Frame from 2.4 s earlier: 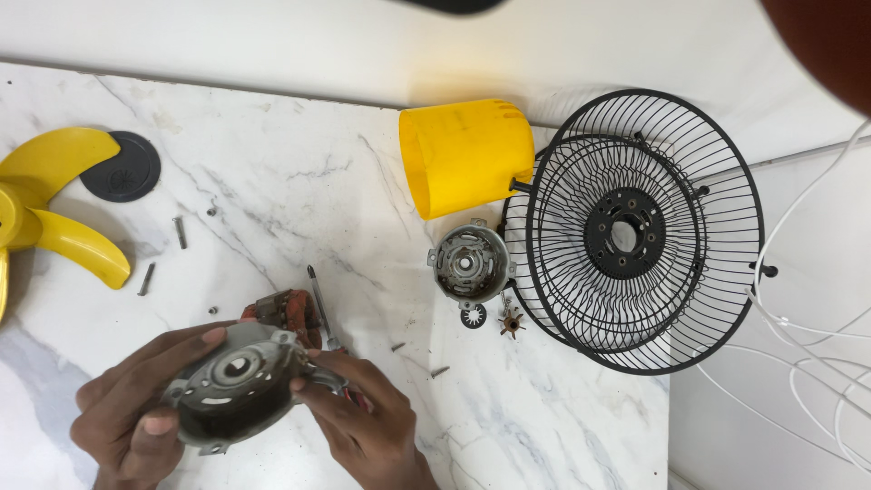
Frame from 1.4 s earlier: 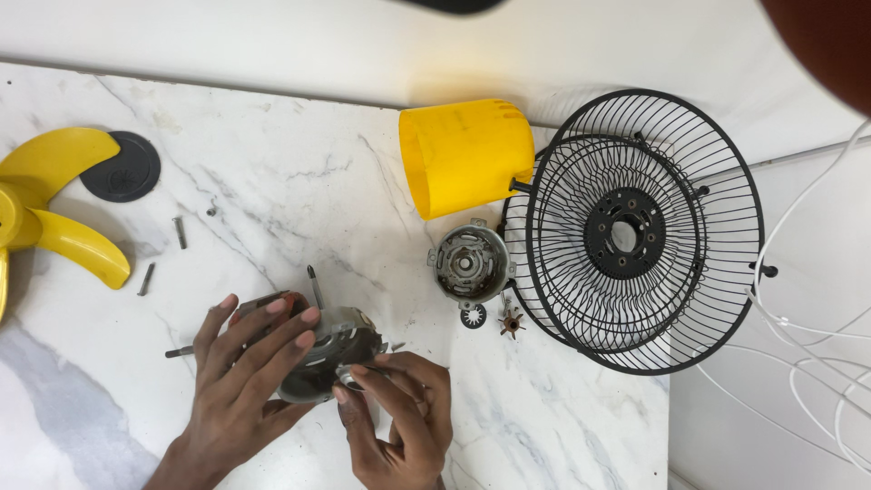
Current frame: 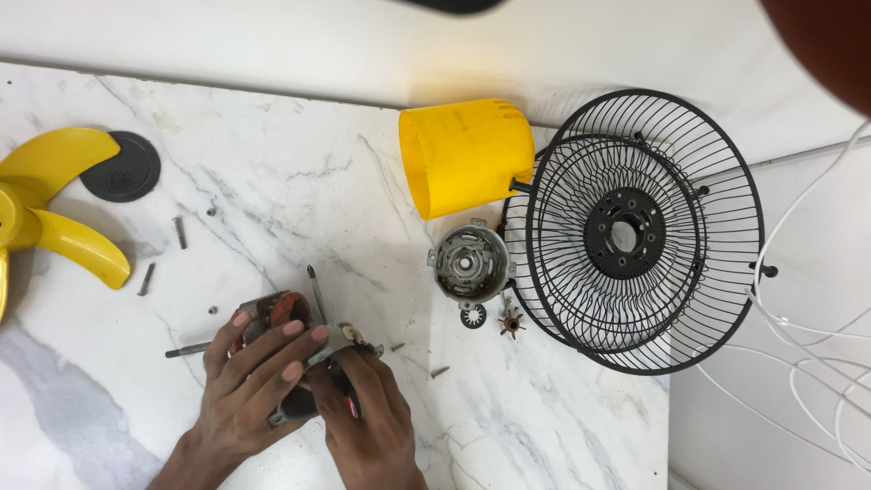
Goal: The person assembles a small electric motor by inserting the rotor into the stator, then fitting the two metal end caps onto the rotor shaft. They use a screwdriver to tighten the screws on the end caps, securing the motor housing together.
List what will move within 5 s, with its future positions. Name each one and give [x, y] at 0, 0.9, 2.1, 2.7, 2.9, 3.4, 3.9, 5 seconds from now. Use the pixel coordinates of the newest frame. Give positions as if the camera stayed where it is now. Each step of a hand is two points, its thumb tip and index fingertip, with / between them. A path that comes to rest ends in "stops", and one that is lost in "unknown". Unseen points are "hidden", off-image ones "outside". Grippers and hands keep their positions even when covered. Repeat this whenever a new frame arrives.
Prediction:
silver motor end cap: [324, 365] [303, 392] [344, 340] [346, 340] [334, 358] [305, 347] [316, 351] [340, 304]
silver bearing retainer ring: hidden [309, 378] hidden [346, 354] [377, 359] [404, 306] stops
black slotted spring washer: [472, 316] [472, 316] [472, 316] [472, 316] [472, 316] [472, 316] [474, 317] [478, 336]
left hand: [338, 399]/[293, 355] [331, 422]/[279, 341] [340, 381]/[336, 341] [337, 383]/[336, 335] [343, 400]/[314, 327] [320, 390]/[250, 301] [319, 392]/[273, 317] [348, 338]/[311, 282]
right hand: [322, 382]/[317, 364] [382, 376]/[347, 330] [341, 372]/[343, 344] [323, 379]/[360, 343] [366, 373]/[399, 342] [411, 336]/[420, 310] [471, 325]/[499, 298] [468, 335]/[476, 322]

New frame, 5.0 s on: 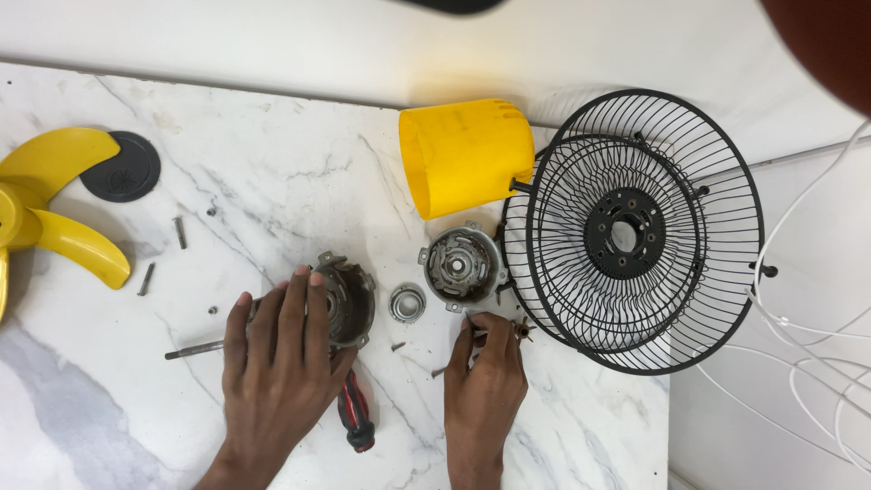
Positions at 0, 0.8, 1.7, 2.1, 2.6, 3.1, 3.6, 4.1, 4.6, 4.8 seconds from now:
silver motor end cap: [340, 304] [352, 273] [352, 273] [352, 273] [352, 273] [352, 273] [352, 273] [352, 273] [358, 273] [364, 274]
silver bearing retainer ring: [407, 302] hidden [357, 368] [354, 363] [340, 374] [346, 378] [356, 373] [389, 346] [402, 338] [398, 339]
black slotted spring washer: [478, 335] [467, 322] [357, 365] [353, 363] [340, 375] [356, 365] [372, 355] [388, 346] [401, 338] [397, 339]
left hand: [348, 338]/[311, 281] [398, 354]/[416, 308] [337, 387]/[354, 335] [337, 377]/[351, 340] [345, 383]/[341, 347] [341, 388]/[337, 353] [337, 390]/[347, 352] [365, 353]/[330, 296] [367, 318]/[324, 240] [378, 319]/[323, 238]
right hand: [468, 334]/[476, 321] [478, 332]/[480, 313] [372, 367]/[377, 355] [369, 357]/[374, 345] [354, 376]/[358, 357] [354, 375]/[359, 355] [355, 374]/[358, 354] [401, 347]/[407, 330] [413, 340]/[422, 326] [409, 342]/[418, 328]

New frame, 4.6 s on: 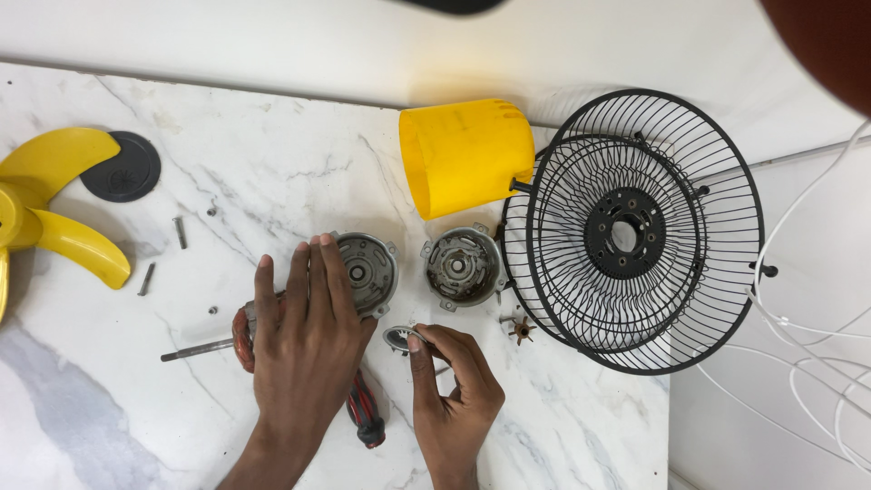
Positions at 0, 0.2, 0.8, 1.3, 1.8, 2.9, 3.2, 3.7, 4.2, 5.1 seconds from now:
silver motor end cap: [358, 274] [363, 275] [371, 348] [353, 380] [370, 366] [355, 350] [352, 349] [345, 357] [346, 365] [346, 373]
copper-wound stator with rotor shaft: [249, 336] [254, 336] [265, 320] stops
left hand: [367, 319]/[323, 241] [378, 319]/[323, 239] [369, 384]/[352, 340] [357, 429]/[349, 353] [364, 423]/[350, 338] [357, 411]/[348, 320] [346, 408]/[337, 319] [348, 409]/[329, 316] [333, 421]/[344, 344] [311, 420]/[348, 374]
right hand: [413, 341]/[422, 326] [409, 343]/[418, 328] [412, 354]/[421, 342] [380, 364]/[389, 346] [376, 365]/[379, 345] [442, 350]/[395, 342] [434, 358]/[388, 353] [354, 381]/[352, 367] [349, 390]/[345, 357] [344, 388]/[348, 375]

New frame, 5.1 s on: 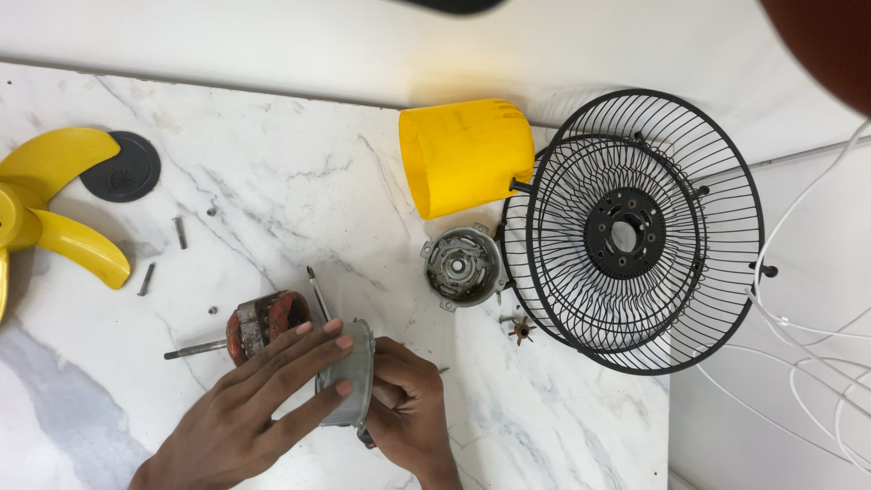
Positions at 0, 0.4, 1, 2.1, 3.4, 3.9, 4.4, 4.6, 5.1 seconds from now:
left hand: [312, 421]/[349, 375] [290, 409]/[325, 357] [307, 396]/[342, 355] [313, 396]/[350, 352] [304, 394]/[336, 342] [309, 403]/[333, 342] [304, 402]/[340, 341] [302, 399]/[337, 340] [306, 409]/[332, 339]
right hand: [345, 389]/[349, 376] [325, 393]/[342, 365] [324, 386]/[343, 364] [322, 386]/[340, 371] [326, 392]/[326, 371] [320, 400]/[323, 375] [331, 387]/[331, 364] [324, 392]/[326, 365] [309, 386]/[334, 362]

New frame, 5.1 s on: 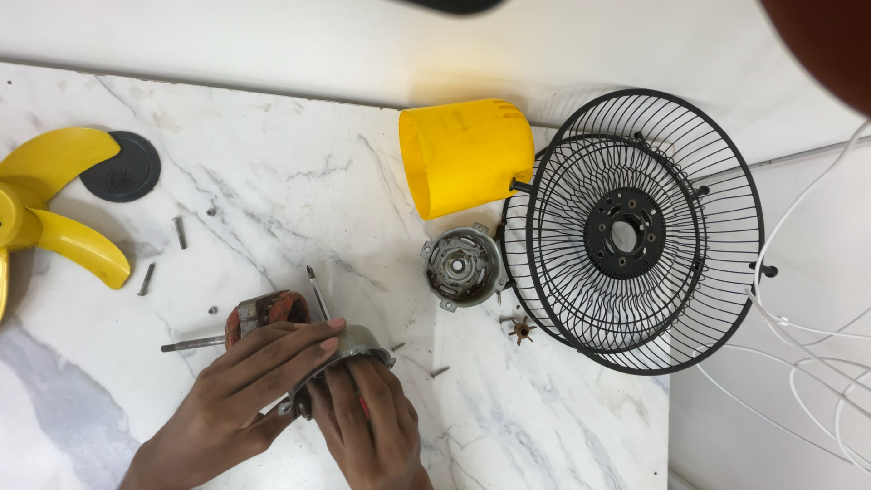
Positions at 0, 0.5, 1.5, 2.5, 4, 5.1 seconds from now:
left hand: [306, 409]/[332, 338] [301, 406]/[326, 336] [294, 402]/[328, 340] [297, 397]/[328, 347] [289, 409]/[321, 348] [297, 405]/[320, 354]
right hand: [309, 385]/[333, 361] [316, 380]/[338, 356] [326, 392]/[326, 373] [321, 379]/[339, 362] [323, 383]/[335, 371] [334, 383]/[330, 373]

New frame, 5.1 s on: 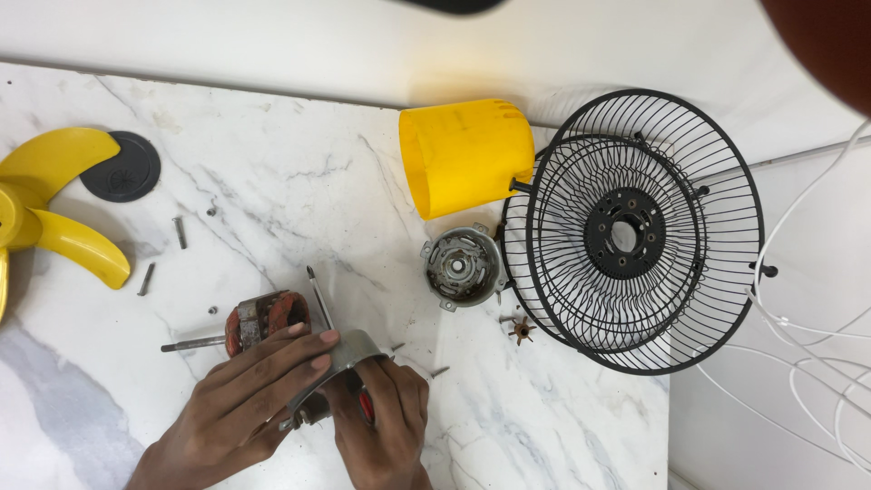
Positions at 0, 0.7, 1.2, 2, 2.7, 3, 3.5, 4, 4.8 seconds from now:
silver motor end cap: [333, 367] [334, 365] [318, 364] [324, 391] [314, 402] [330, 415] [370, 395] [378, 368] [385, 350]
silver bearing retainer ring: hidden hidden hidden [323, 383] [316, 394] [334, 412] [371, 388] [382, 361] [388, 341]
black slotted spring washer: hidden hidden hidden hidden [316, 394] hidden hidden hidden [388, 344]
left hand: [297, 404]/[320, 353] [299, 400]/[326, 347] [277, 415]/[294, 339] [307, 426]/[318, 347] [283, 440]/[303, 360] [288, 443]/[312, 382] [339, 468]/[328, 357] [326, 419]/[309, 332] [275, 375]/[248, 281]
right hand: [334, 383]/[330, 373] [329, 380]/[327, 362] [294, 424]/[315, 369] [326, 415]/[327, 390] [355, 402]/[396, 353] [319, 407]/[340, 364] [366, 379]/[389, 356] [385, 356]/[398, 337] [463, 351]/[424, 324]

